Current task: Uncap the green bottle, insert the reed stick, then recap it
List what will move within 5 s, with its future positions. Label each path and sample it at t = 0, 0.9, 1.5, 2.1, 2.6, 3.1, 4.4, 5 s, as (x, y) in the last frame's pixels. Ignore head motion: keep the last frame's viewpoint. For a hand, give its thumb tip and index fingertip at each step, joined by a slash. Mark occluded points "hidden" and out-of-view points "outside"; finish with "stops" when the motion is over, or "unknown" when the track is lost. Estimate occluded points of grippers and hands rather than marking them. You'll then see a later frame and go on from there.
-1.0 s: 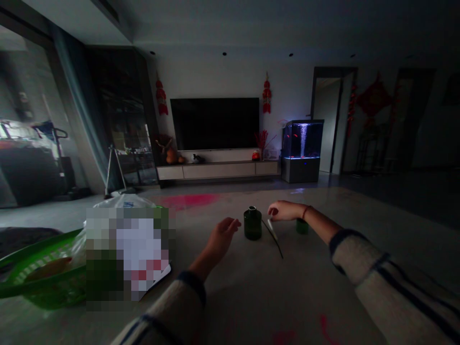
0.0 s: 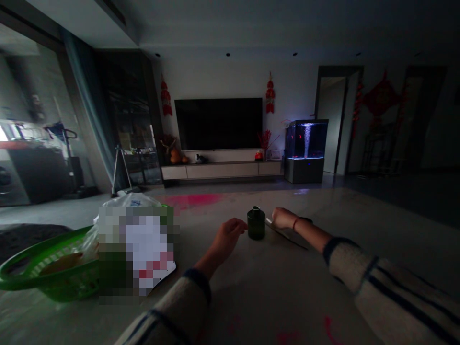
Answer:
short white stick: (265, 221) (253, 209) (249, 211) (262, 194) (257, 203) (256, 208) stops
left hand: (244, 225)/(247, 229) (253, 224)/(251, 228) (252, 227)/(247, 225) (254, 240)/(243, 221) (254, 241)/(245, 224) (255, 241)/(246, 226) (253, 239)/(252, 232) (253, 237)/(252, 233)

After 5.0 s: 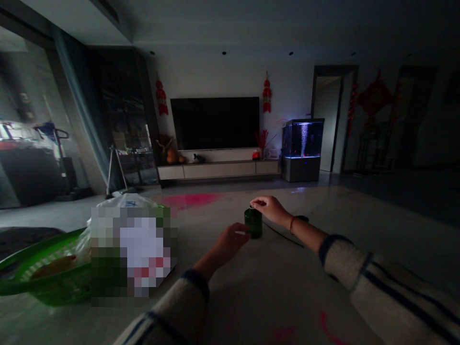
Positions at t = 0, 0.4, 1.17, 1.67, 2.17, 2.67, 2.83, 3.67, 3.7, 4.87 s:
thin black reed stick: (282, 235) (282, 235) (282, 235) (282, 235) (283, 237) (270, 212) (268, 200) (257, 194) (257, 194) (269, 181)
right hand: (252, 205)/(250, 205) (253, 204)/(251, 206) (260, 198)/(259, 199) (268, 229)/(269, 228) (266, 227)/(271, 229) (267, 208)/(265, 206) (266, 198)/(265, 195) (256, 196)/(256, 194) (256, 195)/(256, 193) (277, 166)/(280, 169)

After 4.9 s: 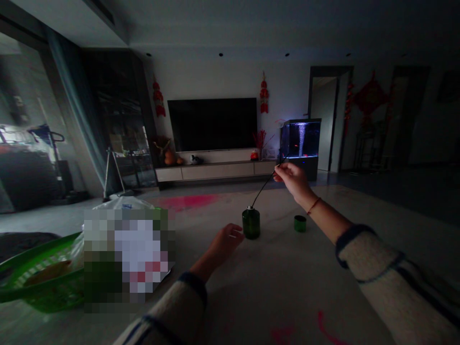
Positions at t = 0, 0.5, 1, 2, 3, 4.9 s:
green glass bottle: (251, 224) (251, 224) (251, 224) (250, 224) (250, 220) (247, 207)
short white stick: (249, 208) (249, 208) (249, 208) (248, 209) (249, 207) (246, 195)
thin black reed stick: (267, 182) (257, 192) (254, 195) (255, 198) (256, 197) (253, 187)
left hand: (243, 236)/(242, 233) (243, 236)/(242, 232) (243, 236)/(242, 232) (230, 242)/(230, 235) (232, 241)/(231, 235) (234, 235)/(234, 234)
right hand: (274, 167)/(277, 170) (257, 189)/(257, 188) (254, 198)/(252, 198) (250, 237)/(250, 212) (243, 232)/(252, 219) (243, 219)/(246, 213)

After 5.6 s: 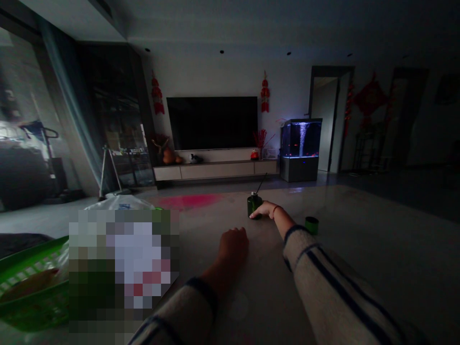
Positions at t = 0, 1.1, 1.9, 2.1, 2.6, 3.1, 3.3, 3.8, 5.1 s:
thin black reed stick: (261, 185) (263, 182) (264, 181) (264, 181) (261, 182) (259, 182) (257, 181) (255, 180) (249, 183)
right hand: (249, 219)/(252, 213) (247, 203)/(253, 199) (249, 203)/(255, 196) (249, 203)/(257, 194) (252, 206)/(254, 196) (249, 208)/(254, 194) (249, 208)/(254, 195) (252, 208)/(254, 196) (256, 214)/(254, 200)

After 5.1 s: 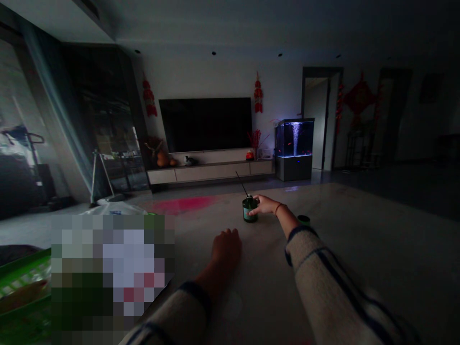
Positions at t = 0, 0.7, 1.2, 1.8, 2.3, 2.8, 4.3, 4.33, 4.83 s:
green bottle cap: (304, 221) (304, 221) (304, 221) (304, 221) (304, 221) (304, 221) (304, 221) (304, 221) (289, 210)
thin black reed stick: (242, 185) (240, 185) (239, 186) (239, 185) (239, 185) (239, 185) (282, 224) (282, 225) (281, 232)
left hand: (235, 239)/(234, 238) (234, 241)/(235, 239) (234, 240)/(234, 238) (224, 225)/(231, 210) (222, 230)/(235, 204) (224, 238)/(228, 231) (229, 235)/(226, 237) stops
right hand: (250, 216)/(248, 202) (248, 219)/(247, 211) (248, 220)/(247, 213) (276, 199)/(270, 179) (282, 221)/(262, 207) (250, 190)/(252, 192) (276, 210)/(285, 211) (277, 210)/(286, 211) (286, 213)/(287, 208)

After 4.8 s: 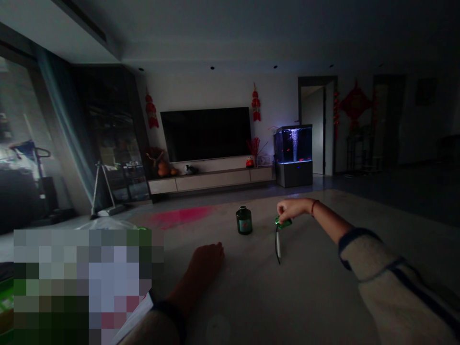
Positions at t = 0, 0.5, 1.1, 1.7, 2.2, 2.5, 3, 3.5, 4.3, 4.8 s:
green glass bottle: (244, 221) (244, 221) (241, 230) hidden hidden hidden (245, 247) (246, 244) (248, 239) (248, 232)
green bottle cap: (283, 222) (245, 197) (240, 211) hidden hidden hidden (242, 227) (241, 227) (246, 220) (246, 214)
short white stick: (279, 245) (279, 245) (279, 245) (279, 245) (279, 245) (279, 245) (279, 245) (279, 245) (276, 247) (266, 250)
thin black reed stick: (277, 247) (277, 247) (277, 247) (277, 247) (277, 247) (277, 247) (277, 247) (277, 247) (272, 242) (263, 249)
right hand: (281, 226)/(282, 220) (242, 204)/(245, 191) (241, 237)/(238, 222) (252, 248)/(236, 225) (258, 218)/(246, 212) (251, 213)/(246, 208) (244, 224)/(244, 209) (243, 240)/(238, 218) (272, 243)/(269, 241) (260, 239)/(255, 237)

